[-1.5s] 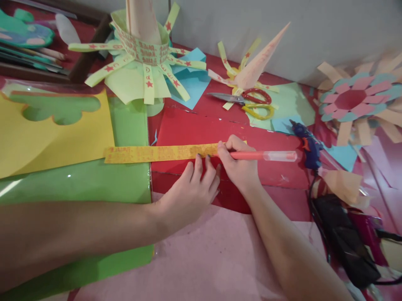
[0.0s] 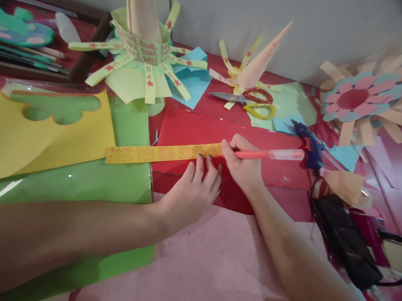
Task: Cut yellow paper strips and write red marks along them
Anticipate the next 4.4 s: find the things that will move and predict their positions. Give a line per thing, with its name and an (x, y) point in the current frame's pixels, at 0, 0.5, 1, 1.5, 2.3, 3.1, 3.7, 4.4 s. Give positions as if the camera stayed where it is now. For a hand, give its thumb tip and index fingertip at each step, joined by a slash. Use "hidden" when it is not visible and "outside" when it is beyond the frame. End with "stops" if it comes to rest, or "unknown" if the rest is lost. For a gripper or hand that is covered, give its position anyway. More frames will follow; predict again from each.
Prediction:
orange-red pen with clear cap: (263, 155) (261, 154) (264, 152) (265, 150) (269, 149) (268, 151) (265, 145) (274, 155)
right hand: (223, 142)/(236, 157) (225, 142)/(237, 158) (229, 140)/(241, 155) (228, 143)/(239, 156) (231, 139)/(243, 154) (232, 139)/(244, 154) (232, 144)/(243, 155) (230, 135)/(235, 153)

